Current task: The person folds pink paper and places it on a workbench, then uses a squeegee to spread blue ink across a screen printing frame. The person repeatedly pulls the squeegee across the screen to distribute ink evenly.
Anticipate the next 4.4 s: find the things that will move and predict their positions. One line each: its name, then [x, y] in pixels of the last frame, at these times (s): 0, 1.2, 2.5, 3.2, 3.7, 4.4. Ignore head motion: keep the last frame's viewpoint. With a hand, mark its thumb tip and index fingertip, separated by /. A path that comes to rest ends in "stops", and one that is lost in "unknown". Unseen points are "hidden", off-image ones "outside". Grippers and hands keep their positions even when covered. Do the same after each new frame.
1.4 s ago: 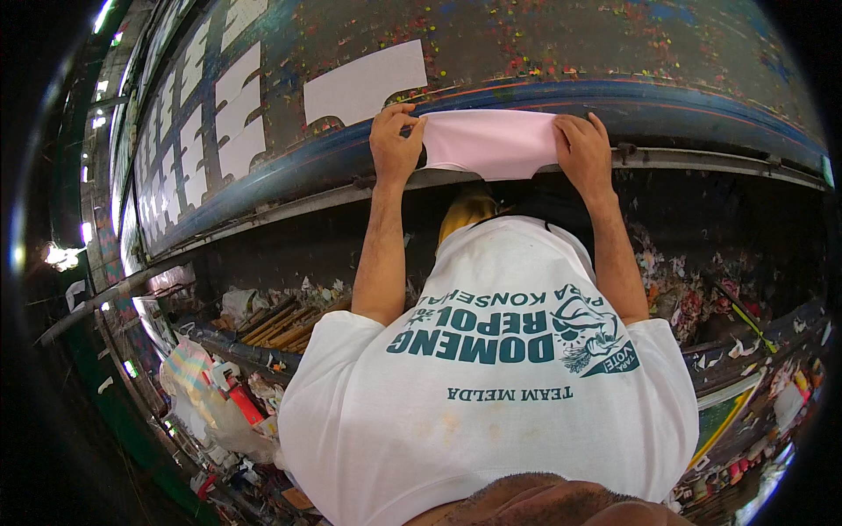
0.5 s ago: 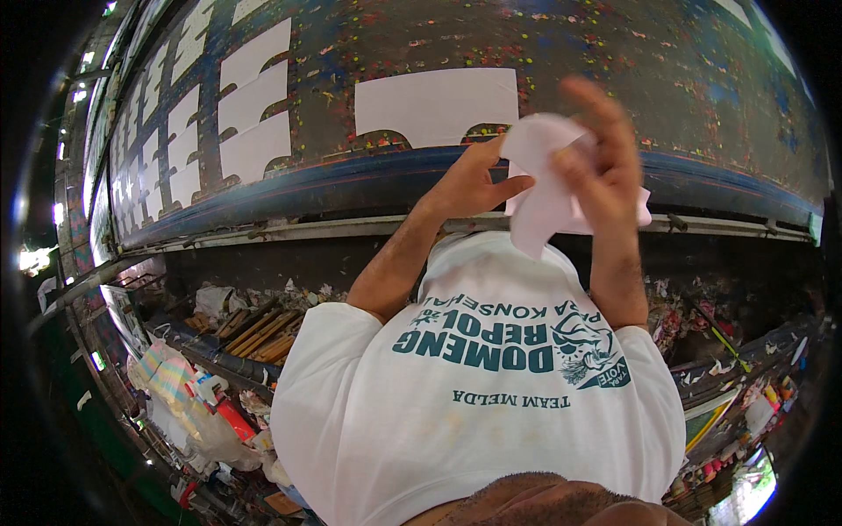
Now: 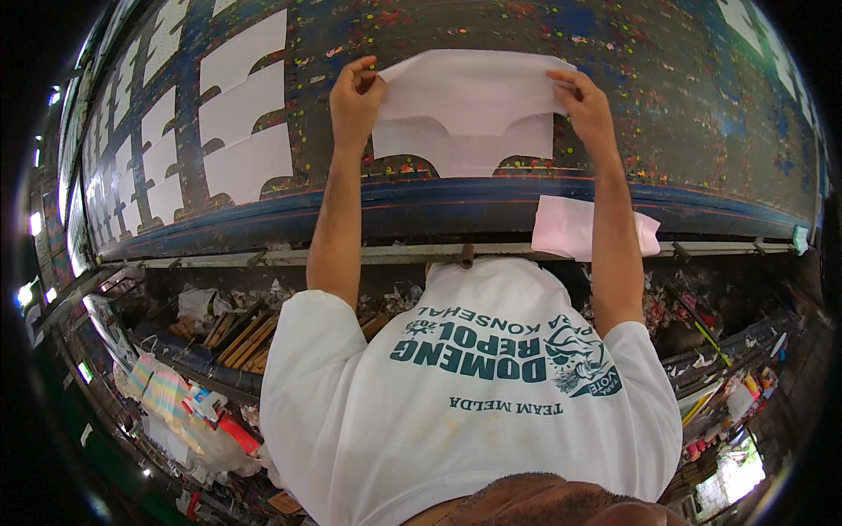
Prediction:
pink cut-out sheet: [467, 88] [457, 55] [463, 51] stops
pink cut-out sheet: hidden hidden hidden hidden [601, 237] [616, 220]
stack of pink cut-out sheets, dwindling to one: [588, 227] [588, 227] [575, 223] [576, 213] [593, 233] [593, 233]
left hand: [386, 77]/[376, 61] [561, 96]/[543, 44] [531, 198]/[528, 192] [529, 188]/[534, 178] [551, 230]/[560, 217] [555, 211]/[571, 208]
right hand: [563, 93]/[554, 77] [590, 89]/[592, 67] [634, 229]/[634, 218] [621, 210]/[624, 203] [619, 231]/[614, 228] [670, 221]/[664, 215]

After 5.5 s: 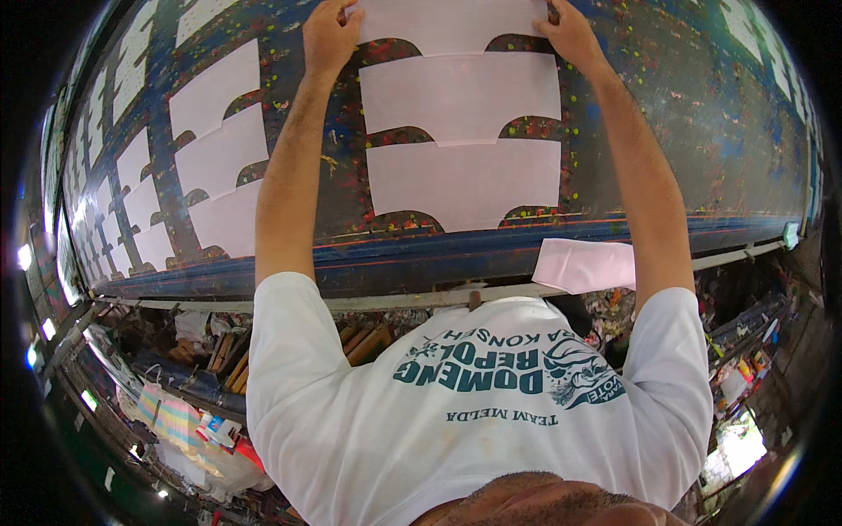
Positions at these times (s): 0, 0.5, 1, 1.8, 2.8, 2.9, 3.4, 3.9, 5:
pink cut-out sheet: [447, 20] [436, 14] [467, 12] stops
stack of pink cut-out sheets, dwindling to one: [595, 266] [595, 266] [595, 266] [596, 260] [679, 263] [684, 266] [730, 263] [722, 239] [725, 241]
left hand: [361, 12]/outside [506, 26]/outside [411, 9]/outside [562, 246]/[570, 224] [652, 247]/[648, 238] [655, 254]/[650, 244] [705, 247]/[701, 240] [697, 222]/[692, 216] [720, 270]/[727, 260]
right hand: [541, 21]/outside [551, 19]/outside [669, 184]/[673, 166] [632, 257]/[638, 255] [710, 264]/[705, 260] [717, 263]/[713, 259] [753, 260]/[756, 256] [746, 230]/[745, 223] [739, 272]/[736, 266]

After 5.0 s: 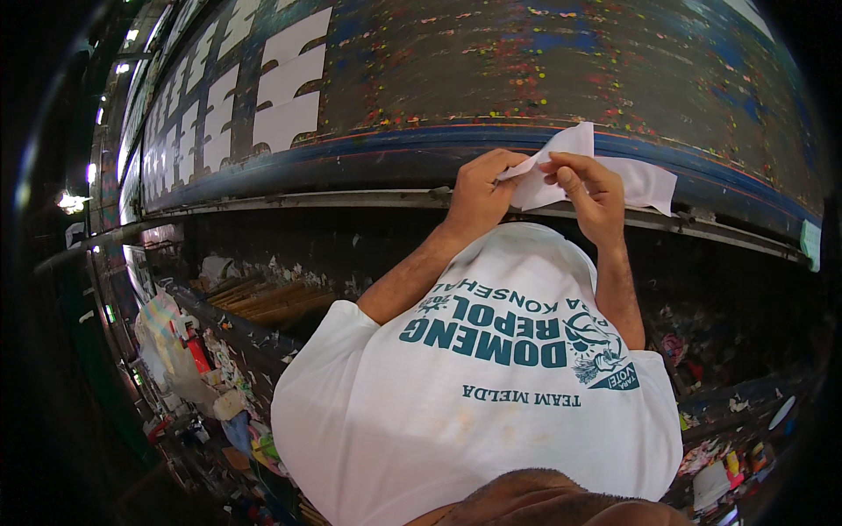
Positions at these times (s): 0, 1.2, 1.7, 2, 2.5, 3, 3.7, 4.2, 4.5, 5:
pink cut-out sheet: [555, 158] [447, 99] [447, 89] [450, 88] [456, 83] stops
stack of pink cut-out sheets, dwindling to one: [629, 183] [629, 183] [629, 183] [629, 183] [629, 183] [629, 183] [594, 180] [488, 94] [449, 49] [448, 28]
left hand: [521, 181]/[529, 162] [385, 92]/[385, 96] [390, 80]/[386, 80] [432, 102]/[416, 78] [511, 119]/[486, 71] [570, 146]/[567, 115] [550, 182]/[558, 184] [393, 91]/[391, 86] [383, 48]/[382, 36] [391, 35]/[391, 24]
right hand: [559, 178]/[547, 167] [531, 103]/[531, 82] [529, 92]/[528, 71] [524, 87]/[524, 65] [619, 134]/[623, 112] [687, 195]/[692, 182] [611, 189]/[603, 193] [599, 99]/[588, 90] [533, 45]/[531, 35] [518, 29]/[514, 11]

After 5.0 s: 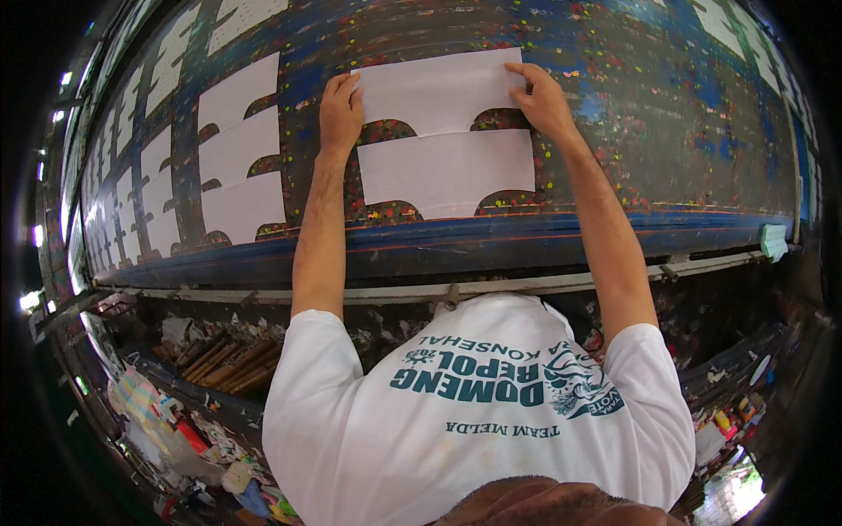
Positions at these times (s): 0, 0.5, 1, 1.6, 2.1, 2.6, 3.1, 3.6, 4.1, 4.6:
left hand: [358, 91]/[358, 76] [527, 119]/[509, 71] [389, 90]/[347, 75] [689, 324]/[721, 312] [698, 350]/[720, 352] [754, 329]/[762, 329] [769, 308]/[771, 306] [791, 295]/[794, 292] [795, 292]/[797, 291] [810, 275]/[810, 274]
right hand: [514, 89]/[509, 65] [537, 97]/[538, 75] [649, 241]/[651, 227] [688, 341]/[691, 334] [697, 356]/[699, 351] [738, 334]/[739, 330] [751, 310]/[751, 305] [784, 293]/[783, 289] [788, 288]/[788, 284] [800, 277]/[799, 273]

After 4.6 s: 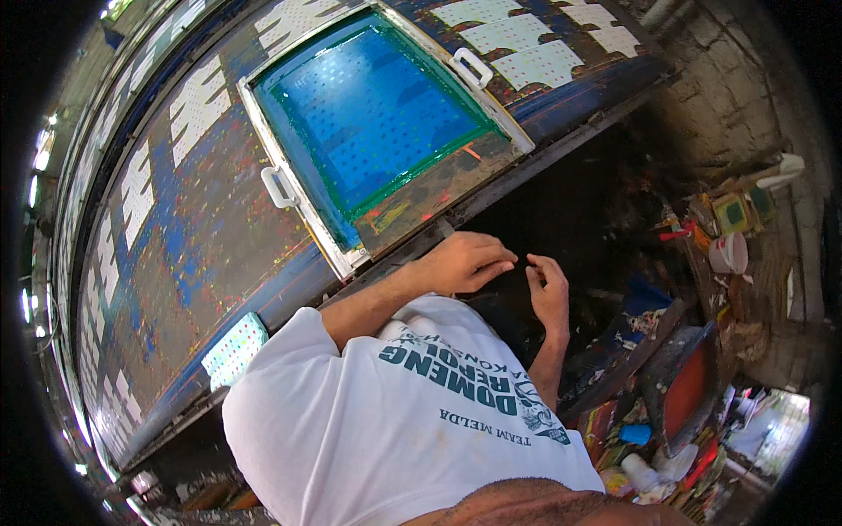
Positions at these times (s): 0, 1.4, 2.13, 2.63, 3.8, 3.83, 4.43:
screen printing frame with blue mesh and white handles: [375, 121] [360, 139] [369, 144] [414, 84] [477, 84] [469, 90] [490, 77]
paint-stained wooden squeegee: [434, 192] [434, 192] [439, 211] [507, 138] [559, 134] stops
left hand: [505, 268]/[511, 261] [258, 177]/[248, 183] [257, 199]/[253, 194] [306, 105]/[299, 103] [395, 90]/[387, 89] [397, 91]/[387, 90] [417, 71]/[405, 72]
right hand: [530, 268]/[530, 256] [507, 95]/[497, 84] [480, 61]/[469, 66] [542, 31]/[531, 30] [584, 38]/[576, 39] [587, 41]/[581, 39] [604, 122]/[582, 107]

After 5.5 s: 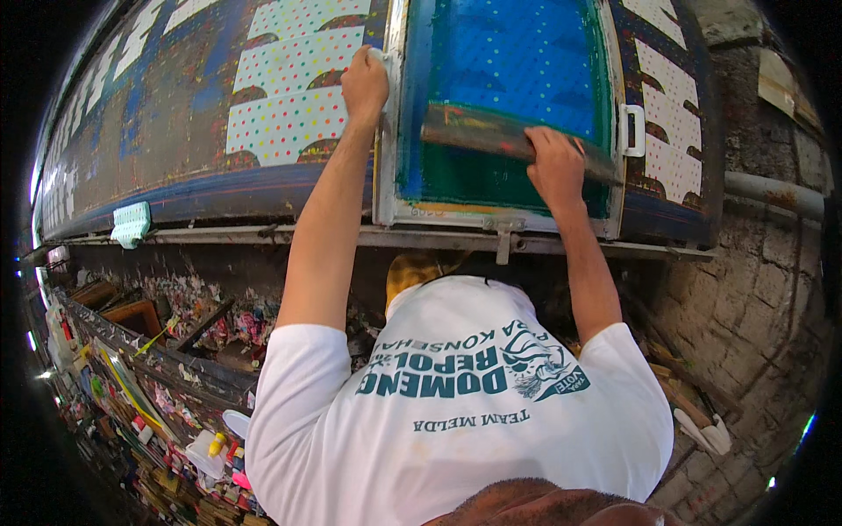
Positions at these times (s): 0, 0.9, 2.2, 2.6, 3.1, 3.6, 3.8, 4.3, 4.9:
screen printing frame with blue mesh and white handles: [507, 85] [502, 100] [503, 90] [498, 88] [489, 96] [511, 104] [517, 90] [600, 101] [661, 144]
paint-stained wooden squeegee: [520, 143] outside [510, 184] [508, 210] [508, 213] [503, 219] [503, 217] [599, 213] [657, 230]
left hand: [370, 53]/[368, 45] [360, 62]/[351, 59] [372, 53]/[365, 40] [358, 54]/[356, 43] [349, 54]/[349, 45] [348, 61]/[347, 51] [339, 63]/[343, 51] [435, 19]/[444, 11] [575, 75]/[571, 68]
right hand: [535, 154]/[531, 131] outside [527, 198]/[524, 184] [521, 235]/[512, 205] [638, 159]/[639, 147] [630, 129]/[622, 120] [636, 124]/[629, 115] [691, 136]/[684, 126] [715, 167]/[711, 159]

